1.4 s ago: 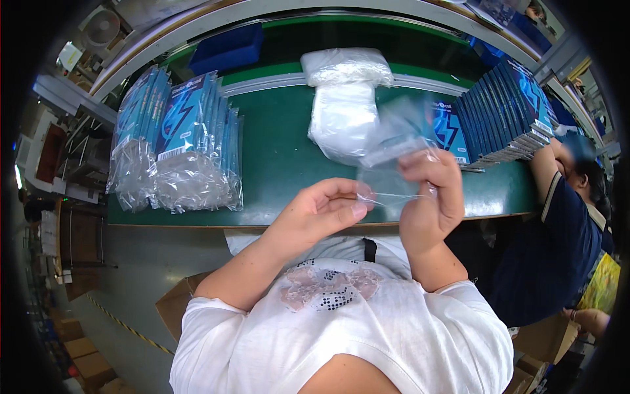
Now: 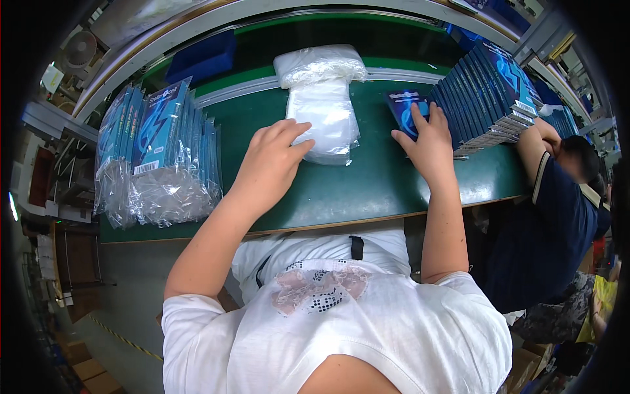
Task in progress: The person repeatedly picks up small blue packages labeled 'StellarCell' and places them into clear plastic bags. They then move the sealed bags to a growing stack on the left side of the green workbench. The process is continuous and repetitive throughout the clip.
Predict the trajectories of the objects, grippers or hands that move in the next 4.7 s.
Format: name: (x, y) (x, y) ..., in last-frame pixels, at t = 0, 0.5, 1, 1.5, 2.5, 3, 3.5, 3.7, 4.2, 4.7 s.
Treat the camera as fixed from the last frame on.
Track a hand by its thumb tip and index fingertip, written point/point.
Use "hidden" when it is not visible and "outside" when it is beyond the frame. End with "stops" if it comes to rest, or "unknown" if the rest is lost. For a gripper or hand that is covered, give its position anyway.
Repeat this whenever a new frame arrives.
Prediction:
blue StellarCell package: (411, 118) (406, 152) (335, 172) (327, 154) (314, 146) (154, 124) (156, 125) (150, 121) stops
blue StellarCell package: hidden (422, 126) (422, 126) (422, 126) (422, 126) (422, 126) (422, 126) (412, 120) (404, 146) (336, 192)
clear plastic bag: (321, 123) (323, 124) (319, 110) (320, 115) (308, 165) (157, 144) (159, 144) (149, 138) stops
left hand: (297, 155)/(307, 146) (300, 138)/(305, 132) (288, 140)/(293, 131) (299, 131)/(293, 119) (306, 157)/(320, 127) (170, 135)/(158, 109) (176, 120)/(162, 104) (255, 146)/(256, 131) (309, 155)/(311, 149) (306, 154)/(310, 148)
right hand: (398, 133)/(419, 105) (407, 136)/(382, 132) (343, 153)/(331, 134) (342, 147)/(346, 157) (308, 230)/(289, 200) (335, 188)/(328, 165) (409, 110)/(416, 93) (399, 134)/(416, 110) (417, 135)/(400, 121) (345, 168)/(327, 153)

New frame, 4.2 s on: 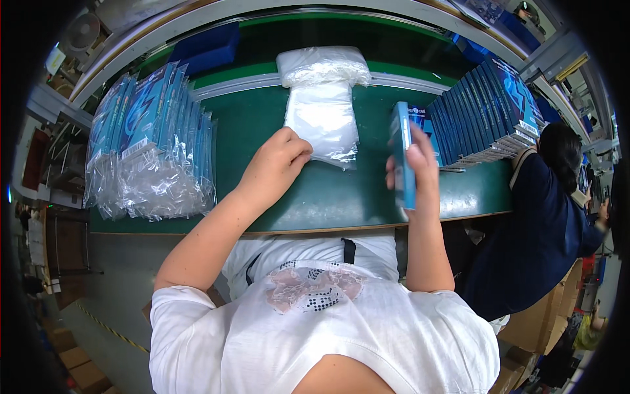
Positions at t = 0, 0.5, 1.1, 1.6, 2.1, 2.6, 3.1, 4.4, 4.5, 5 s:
blue StellarCell package: (403, 156) (331, 198) (334, 184) (334, 187) (331, 179) (299, 161) (354, 172) (145, 111) stops
blue StellarCell package: (425, 133) (425, 133) (425, 133) (425, 133) (425, 133) (425, 133) (425, 133) (425, 133) (425, 133) (410, 134)
clear plastic bag: (322, 125) (320, 120) (321, 119) (321, 121) (321, 130) (273, 122) (343, 183) (144, 131) stops
left hand: (306, 158)/(307, 151) (302, 156)/(307, 151) (291, 156)/(293, 143) (295, 150)/(296, 145) (302, 168)/(301, 164) (280, 148)/(290, 134) (309, 171)/(345, 181) (101, 117)/(109, 116) (103, 112)/(109, 110) (129, 115)/(126, 87)
right hand: (417, 146)/(400, 129) (342, 174)/(324, 157) (349, 167)/(347, 157) (348, 170)/(347, 154) (347, 166)/(348, 159) (310, 205)/(326, 142) (321, 224)/(310, 206) (371, 169)/(361, 162) (374, 165)/(365, 160) (389, 155)/(412, 129)

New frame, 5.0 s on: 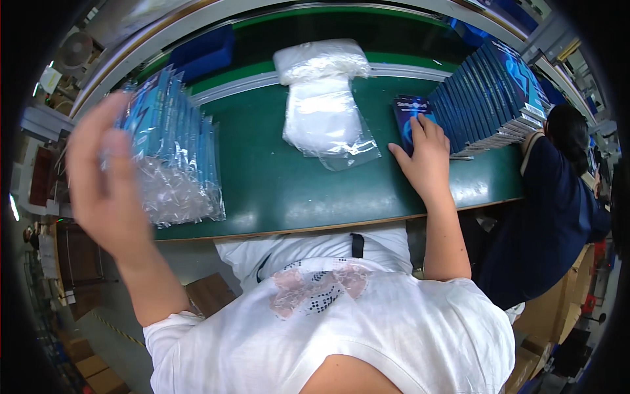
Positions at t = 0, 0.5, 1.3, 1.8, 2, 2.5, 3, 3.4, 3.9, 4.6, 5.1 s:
blue StellarCell package: (414, 122) (418, 148) (350, 195) (325, 185) (311, 174) (386, 170) (264, 129) (130, 105) (136, 117) (129, 116) (129, 116)
blue StellarCell package: hidden (418, 124) (418, 124) (418, 124) (418, 124) (418, 124) (418, 124) (418, 124) (418, 124) (414, 118) (389, 136)
clear plastic bag: (330, 128) (325, 120) (320, 122) (309, 154) (300, 160) (386, 175) (260, 158) (125, 131) (135, 142) (126, 139) (126, 139)
left hand: (122, 126)/(117, 99) (322, 162)/(330, 154) (299, 162)/(301, 159) (303, 168)/(301, 157) (296, 159)/(302, 148) (333, 170)/(354, 177) (257, 174)/(251, 115) (133, 134)/(123, 98) (143, 111)/(125, 99) (250, 184)/(249, 169) (299, 134)/(302, 131)
right hand: (395, 145)/(416, 117) (425, 144)/(423, 117) (358, 175)/(350, 155) (337, 178)/(347, 185) (328, 199)/(336, 168) (414, 144)/(413, 138) (327, 220)/(317, 177) (334, 188)/(325, 175) (321, 183)/(313, 180) (400, 124)/(417, 106) (381, 153)/(407, 123)

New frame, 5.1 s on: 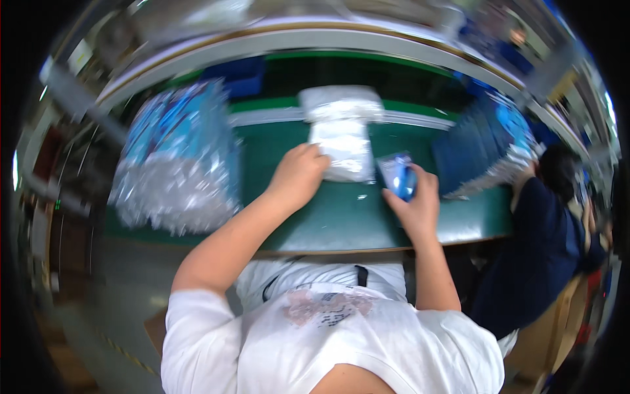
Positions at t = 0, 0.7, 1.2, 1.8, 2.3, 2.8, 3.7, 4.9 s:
blue StellarCell package: (398, 177) (333, 210) (331, 207) (336, 197) (337, 186) (374, 149) (269, 153) (272, 178)
clear plastic bag: (342, 151) (347, 150) (345, 149) (341, 151) (335, 152) (375, 146) (263, 167) (270, 188)
left hand: (320, 169)/(323, 166) (319, 169)/(320, 163) (312, 167)/(314, 165) (298, 170)/(304, 164) (305, 162)/(306, 162) (344, 183)/(353, 175) (262, 182)/(254, 149) (287, 209)/(278, 174)
right hand: (389, 193)/(413, 167) (344, 197)/(329, 173) (342, 192)/(326, 173) (340, 188)/(337, 164) (346, 181)/(348, 200) (365, 202)/(396, 153) (408, 207)/(415, 194) (447, 200)/(478, 192)

